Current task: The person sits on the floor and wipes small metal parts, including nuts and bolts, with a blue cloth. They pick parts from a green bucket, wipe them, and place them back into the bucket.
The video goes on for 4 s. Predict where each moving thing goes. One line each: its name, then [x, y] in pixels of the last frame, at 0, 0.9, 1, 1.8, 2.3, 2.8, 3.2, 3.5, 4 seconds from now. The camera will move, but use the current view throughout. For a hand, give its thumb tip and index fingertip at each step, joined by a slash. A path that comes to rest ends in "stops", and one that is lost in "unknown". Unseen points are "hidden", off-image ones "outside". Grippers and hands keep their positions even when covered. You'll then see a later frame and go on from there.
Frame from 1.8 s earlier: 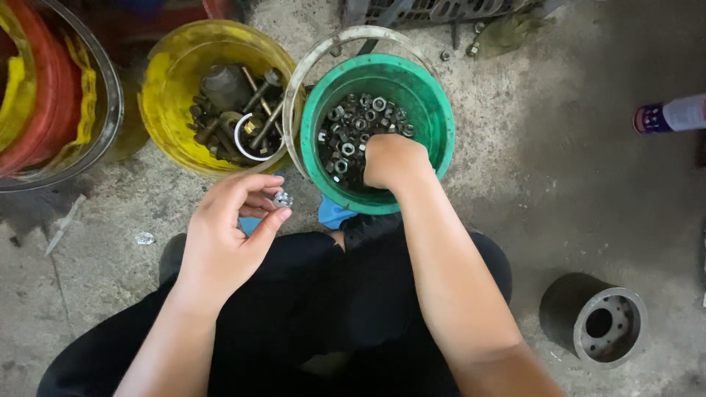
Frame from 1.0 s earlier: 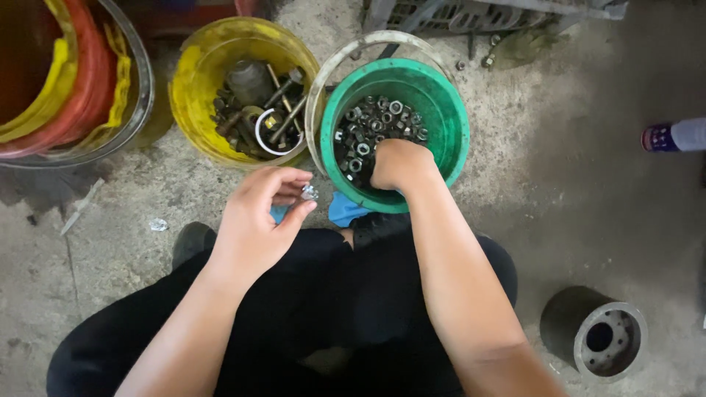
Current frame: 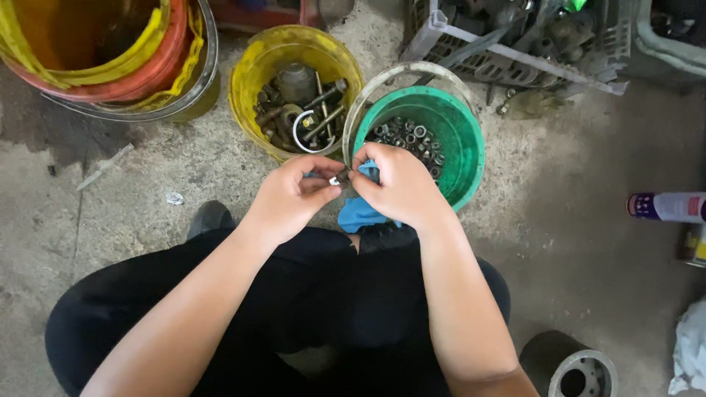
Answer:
shiny silver nut: [334, 181] [333, 174] [332, 172] [330, 161] [341, 171] [331, 164] stops
dark flanged nut: [346, 175] [342, 172] [340, 169] [340, 162] [342, 163] stops
stained blue cloth: [372, 176] [371, 170] [372, 168] [375, 170] [371, 202] [381, 187] [372, 170] [378, 168] [382, 170]
left hand: [337, 192]/[339, 168] [334, 184]/[327, 162] [335, 183]/[329, 162] [328, 172]/[317, 143] [337, 181]/[335, 163] [330, 173]/[320, 147] [332, 174]/[323, 151] [329, 173]/[321, 149] [325, 173]/[319, 149]
right hand: [353, 181]/[359, 174] [339, 186]/[343, 166] [339, 177]/[349, 167] [344, 175]/[343, 155] [346, 152]/[339, 165] [358, 154]/[360, 161] [344, 174]/[350, 161] [348, 175]/[349, 158] [351, 175]/[353, 159]

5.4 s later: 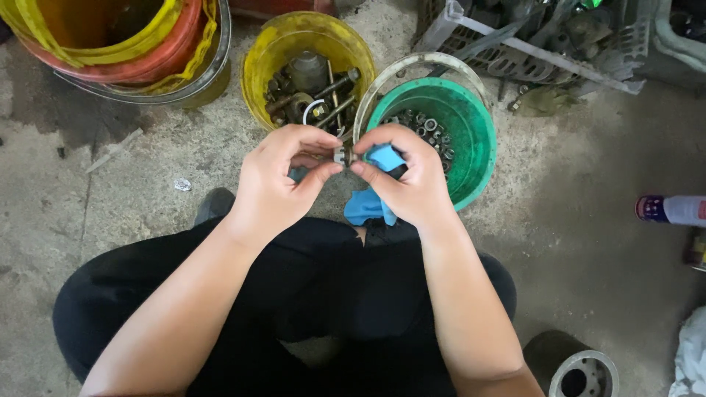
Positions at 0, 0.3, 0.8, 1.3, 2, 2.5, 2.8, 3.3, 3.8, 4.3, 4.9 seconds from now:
shiny silver nut: [339, 156] [336, 153] [337, 154] [338, 157] [344, 169] [301, 130] [331, 154] [320, 144] [306, 129] [318, 148] [294, 127]
dark flanged nut: [350, 157] [353, 157] [348, 154] [348, 157] [330, 142] [317, 130] hidden hidden hidden hidden hidden
stained blue cloth: [386, 163] [385, 185] [380, 185] [378, 172] [374, 205] [393, 186] [366, 199] [360, 196] [379, 250] [382, 207] [359, 236]
left hand: [336, 165]/[333, 141] [335, 163]/[327, 137] [335, 164]/[330, 139] [337, 168]/[331, 141] [339, 174]/[341, 159] [295, 131]/[277, 97] [323, 168]/[330, 134] [322, 154]/[326, 127] [306, 137]/[311, 113] [315, 155]/[319, 130] [286, 133]/[286, 109]
right hand: [354, 165]/[361, 149] [361, 150]/[364, 146] [353, 160]/[354, 155] [350, 166]/[356, 149] [356, 153]/[350, 171] [406, 120]/[381, 152] [371, 135]/[338, 151] [351, 146]/[335, 159] [347, 227]/[350, 224] [340, 191]/[342, 189] [315, 189]/[314, 170]

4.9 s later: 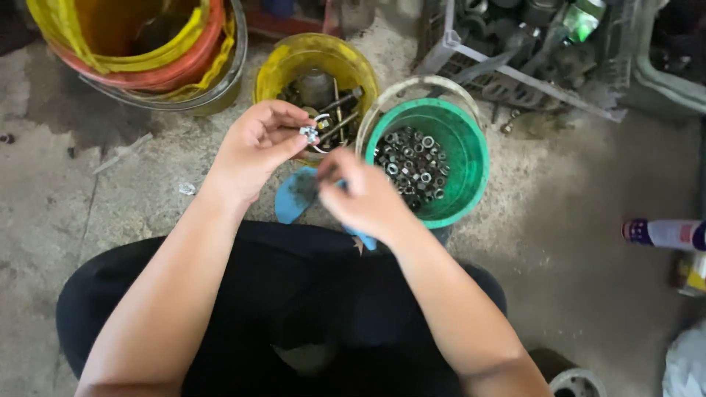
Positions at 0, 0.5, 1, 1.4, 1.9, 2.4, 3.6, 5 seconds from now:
shiny silver nut: [308, 133] [326, 149] [329, 149] [332, 152] [338, 156] [336, 150] [324, 157] [328, 170]
dark flanged nut: hidden [341, 150] [341, 144] [344, 145] [347, 146] [349, 145] [327, 148] [334, 162]
stained blue cloth: [362, 236] [347, 190] [352, 184] [351, 184] [354, 186] [353, 190] [353, 185] [360, 190]
left hand: [300, 139]/[301, 117] [322, 162]/[315, 131] [324, 163]/[322, 138] [325, 160]/[324, 141] [338, 165]/[332, 150] [334, 158]/[329, 140] [317, 141]/[321, 141] [319, 152]/[324, 163]
right hand: [323, 190]/[323, 174] [350, 155]/[354, 143] [352, 150]/[349, 142] [353, 148]/[357, 137] [355, 146]/[345, 131] [358, 147]/[350, 136] [337, 157]/[334, 155] [348, 163]/[346, 165]

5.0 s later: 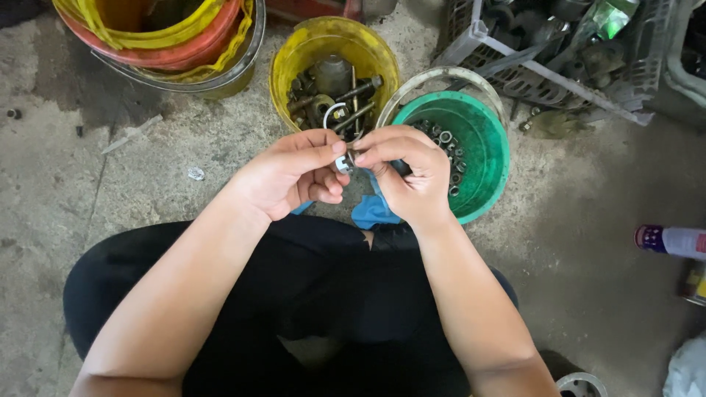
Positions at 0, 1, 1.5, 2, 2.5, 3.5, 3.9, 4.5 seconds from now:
shiny silver nut: [343, 164] [349, 158] [353, 154] [352, 151] [351, 149] [309, 127] [337, 150] hidden
dark flanged nut: [351, 157] hidden hidden [358, 151] [356, 148] [368, 138] [346, 148] hidden
stained blue cloth: [377, 187] [393, 163] [378, 188] [373, 195] [371, 192] [393, 170] [381, 169] [362, 199]
left hand: [335, 144]/[339, 157] [327, 181]/[333, 174] [351, 162]/[351, 146] [349, 160]/[354, 144] [348, 158]/[351, 141] [309, 110]/[305, 127] [330, 131]/[326, 144] [351, 166]/[351, 152]
right hand: [365, 158]/[365, 160] [390, 135]/[389, 128] [367, 152]/[357, 139] [361, 152]/[359, 151] [358, 154]/[360, 148] [367, 148]/[379, 136] [349, 158]/[361, 148] [365, 143]/[357, 159]

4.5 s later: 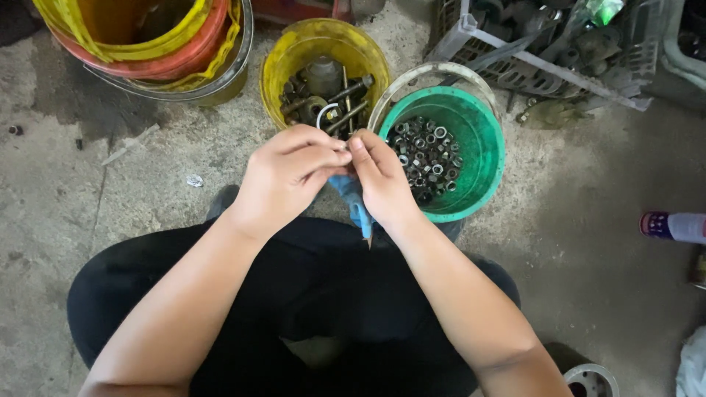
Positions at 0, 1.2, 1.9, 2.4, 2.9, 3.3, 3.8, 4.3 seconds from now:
shiny silver nut: hidden [332, 150] [328, 139] [299, 120] [271, 103] [270, 101] [279, 109] [285, 106]
stained blue cloth: [353, 198] [353, 192] [357, 187] [358, 191] [369, 241] [326, 234] [324, 225] [330, 223]
left hand: [338, 167]/[337, 152] [336, 161]/[330, 142] [326, 148]/[323, 125] [328, 164]/[343, 147] [279, 112]/[281, 97] [260, 95]/[269, 85] [271, 99]/[284, 92] [274, 97]/[289, 91]
right hand: [353, 142]/[347, 160] [339, 159]/[345, 141] [341, 153]/[348, 137] [349, 145]/[344, 138] [315, 213]/[319, 205] [271, 221]/[277, 220] [263, 218]/[272, 220] [274, 210]/[288, 214]

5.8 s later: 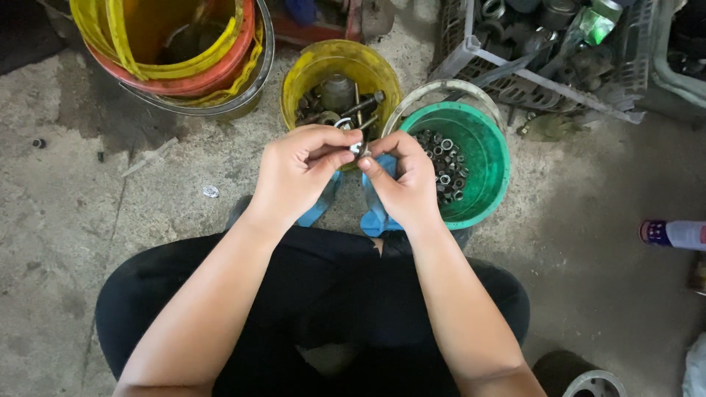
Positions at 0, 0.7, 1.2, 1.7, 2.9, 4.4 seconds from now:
stained blue cloth: [377, 191] [373, 199] [377, 191] [379, 191] [457, 199] [414, 182]
left hand: [349, 155]/[353, 139] [350, 162]/[356, 142] [351, 155]/[355, 136] [344, 152]/[351, 135] [362, 175]/[365, 141] [372, 180]/[372, 163]
right hand: [362, 162]/[373, 156] [368, 157]/[362, 155] [363, 162]/[373, 143] [374, 150]/[376, 131] [450, 142]/[452, 140] [399, 170]/[403, 158]

